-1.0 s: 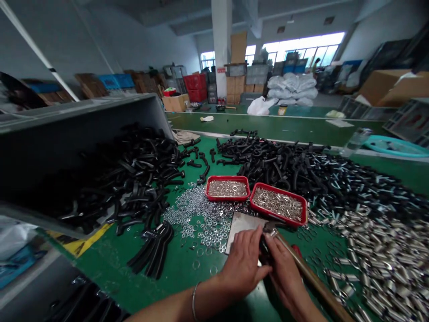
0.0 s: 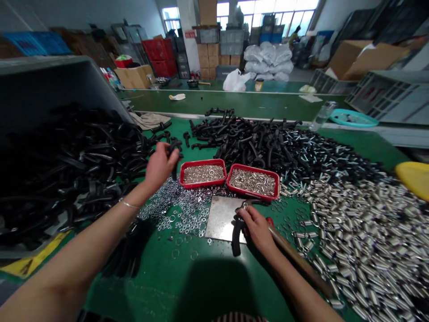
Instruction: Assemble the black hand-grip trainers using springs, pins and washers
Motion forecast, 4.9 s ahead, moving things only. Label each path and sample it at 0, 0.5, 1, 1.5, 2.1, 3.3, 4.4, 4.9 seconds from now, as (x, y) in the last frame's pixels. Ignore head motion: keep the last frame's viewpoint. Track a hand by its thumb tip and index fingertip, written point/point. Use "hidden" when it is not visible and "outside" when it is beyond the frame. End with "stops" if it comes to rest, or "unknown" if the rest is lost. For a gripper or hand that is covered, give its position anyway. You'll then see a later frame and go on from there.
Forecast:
wooden-handled claw hammer: (285, 244) (285, 244) (285, 244) (285, 244) (285, 244) (285, 244) (272, 228) (260, 227)
black grip handle with spring fitted: (237, 234) (244, 243) (242, 245) (236, 238) (226, 231) (226, 231) (232, 223) (230, 221)
black curved grip handle: (175, 159) (224, 240) (223, 239) (225, 234) (213, 222) (218, 214) (224, 213) (222, 212)
left hand: (180, 157)/(176, 154) (237, 211)/(237, 216) (233, 213)/(233, 210) (229, 224)/(229, 221) (243, 176)/(243, 177) (222, 211)/(221, 215) (228, 227)/(233, 215) (227, 226)/(219, 199)
right hand: (243, 209)/(241, 216) (245, 216)/(246, 224) (242, 218)/(243, 226) (231, 229)/(230, 231) (249, 180)/(249, 179) (235, 202)/(236, 205) (262, 220)/(263, 217) (249, 223)/(247, 218)

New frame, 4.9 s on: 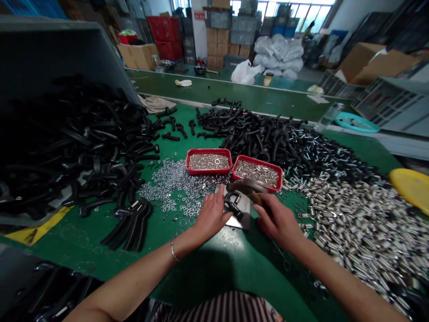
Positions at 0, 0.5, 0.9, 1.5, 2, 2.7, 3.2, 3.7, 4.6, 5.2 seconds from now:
wooden-handled claw hammer: (268, 209) (279, 211) (278, 211) (301, 225) stops
red-handled screwdriver: (265, 233) (265, 233) (265, 233) (264, 227) (250, 185) (234, 182) (248, 187) (242, 191) (267, 197) (256, 187)
black grip handle with spring fitted: (233, 207) (233, 208) (234, 207) (228, 207) (224, 207) (224, 208) stops
black curved grip handle: (226, 199) (227, 198) (228, 196) (240, 215) (238, 214) stops
left hand: (230, 211)/(225, 185) (231, 211)/(225, 184) (232, 210)/(230, 188) (230, 210)/(229, 198) (229, 208)/(226, 197) (229, 209)/(226, 197) (228, 209)/(225, 197) (229, 209)/(225, 197) (232, 206)/(226, 197) (229, 195)/(227, 192)
right hand: (254, 208)/(253, 204) (267, 208)/(267, 204) (271, 206)/(269, 205) (264, 229)/(269, 230) (247, 183)/(249, 185) (229, 185)/(232, 186) (245, 187)/(248, 186) (235, 194)/(240, 192) (263, 204)/(267, 205) (251, 187)/(254, 189)

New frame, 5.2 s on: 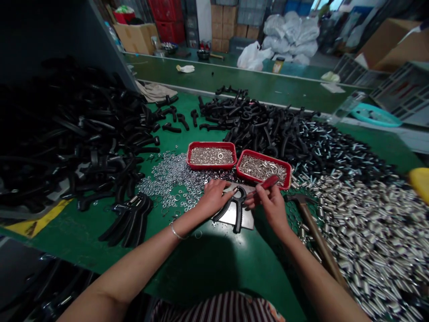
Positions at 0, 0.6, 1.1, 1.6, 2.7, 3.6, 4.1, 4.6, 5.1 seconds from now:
red-handled screwdriver: (263, 186) (253, 187) (237, 187) (261, 188) (271, 230) stops
left hand: (232, 193)/(231, 190) (231, 202)/(229, 194) (231, 202)/(228, 194) (236, 203)/(230, 192) (200, 152)/(203, 151) (237, 197)/(234, 199) (231, 201)/(230, 193) (210, 155)/(210, 157) (208, 154)/(209, 157)
right hand: (258, 187)/(260, 188) (248, 187)/(251, 187) (234, 194)/(239, 192) (251, 199)/(253, 199) (223, 153)/(221, 154) (265, 207)/(264, 208) (251, 201)/(254, 204) (236, 197)/(236, 199) (237, 197)/(238, 199)

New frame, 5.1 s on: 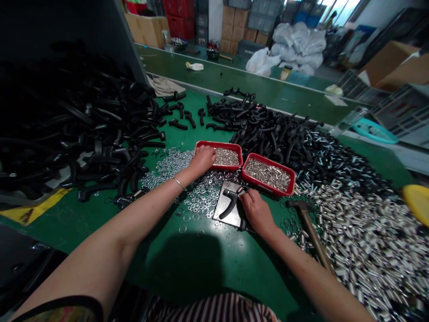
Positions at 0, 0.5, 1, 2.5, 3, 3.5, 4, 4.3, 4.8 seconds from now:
wooden-handled claw hammer: (316, 241) (316, 241) (316, 241) (273, 225) (289, 228) (297, 235) (298, 213) (285, 208) (277, 225)
black grip handle with spring fitted: (229, 205) (228, 204) (232, 205) (228, 212) (229, 212) (229, 213) (237, 207) (235, 208) (229, 205)
left hand: (215, 155)/(215, 157) (218, 157)/(218, 158) (237, 209)/(238, 197) (219, 162)/(221, 162) (241, 190)/(243, 191) (246, 191)/(243, 192) (246, 205)/(246, 201) (242, 210)/(243, 207) (231, 215)/(227, 212)
right hand: (241, 199)/(241, 202) (244, 199)/(242, 202) (243, 201)/(241, 203) (261, 218)/(260, 223) (276, 219)/(272, 221) (285, 222)/(280, 226) (283, 207)/(277, 210) (269, 198)/(268, 204) (266, 221)/(268, 231)

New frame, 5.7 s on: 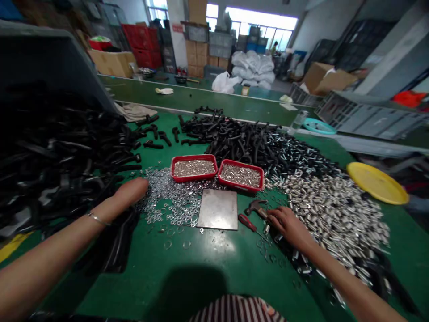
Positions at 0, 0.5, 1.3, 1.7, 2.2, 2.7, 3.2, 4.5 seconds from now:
wooden-handled claw hammer: (278, 227) (288, 233) stops
black slotted grip handle: hidden hidden hidden hidden hidden (104, 201) (183, 175) (221, 213)
silver coil spring: hidden (286, 190) (237, 214) (234, 216) (236, 200) (235, 212) (236, 204) (234, 201)
small silver nut: hidden (169, 182) (233, 209) (233, 215) hidden hidden hidden hidden
left hand: (146, 186)/(147, 192) (173, 184)/(170, 184) (237, 209)/(236, 207) (233, 217)/(234, 216) (216, 207)/(220, 199) (121, 180)/(111, 181) (192, 182)/(188, 172) (226, 211)/(226, 202)
right hand: (271, 216)/(268, 214) (285, 190)/(287, 189) (241, 204)/(244, 211) (235, 208)/(238, 215) (239, 199)/(240, 199) (236, 211)/(237, 210) (242, 197)/(244, 198) (237, 201)/(237, 199)

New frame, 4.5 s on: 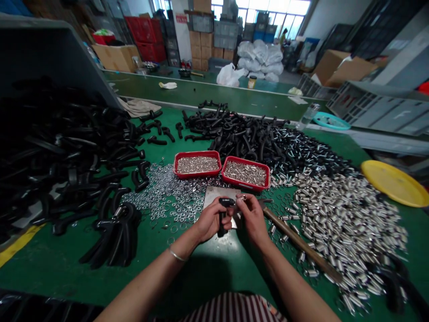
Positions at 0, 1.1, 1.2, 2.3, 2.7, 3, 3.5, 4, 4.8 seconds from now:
black slotted grip handle: (223, 213) (224, 196) (224, 200) (223, 205) (223, 210) (222, 215) (222, 208) (223, 214) (228, 212)
silver coil spring: (237, 200) (220, 181) (221, 185) (218, 185) (215, 189) (216, 191) (220, 191) (219, 196) (231, 198)
black-knobbed adjusting screw: hidden hidden hidden (280, 170) (262, 184) (234, 204) (230, 207) (226, 210) (233, 213)
left hand: (228, 211)/(229, 201) (227, 185)/(229, 189) (229, 189)/(230, 189) (226, 187)/(226, 191) (223, 188)/(221, 193) (225, 192)/(225, 195) (226, 196)/(223, 200) (224, 197)/(226, 197) (230, 201)/(229, 202)
right hand: (240, 201)/(240, 198) (257, 193)/(255, 188) (241, 197)/(236, 197) (279, 174)/(277, 172) (270, 182)/(270, 176) (236, 210)/(234, 204) (231, 205)/(233, 212) (228, 208)/(226, 221) (231, 218)/(231, 214)

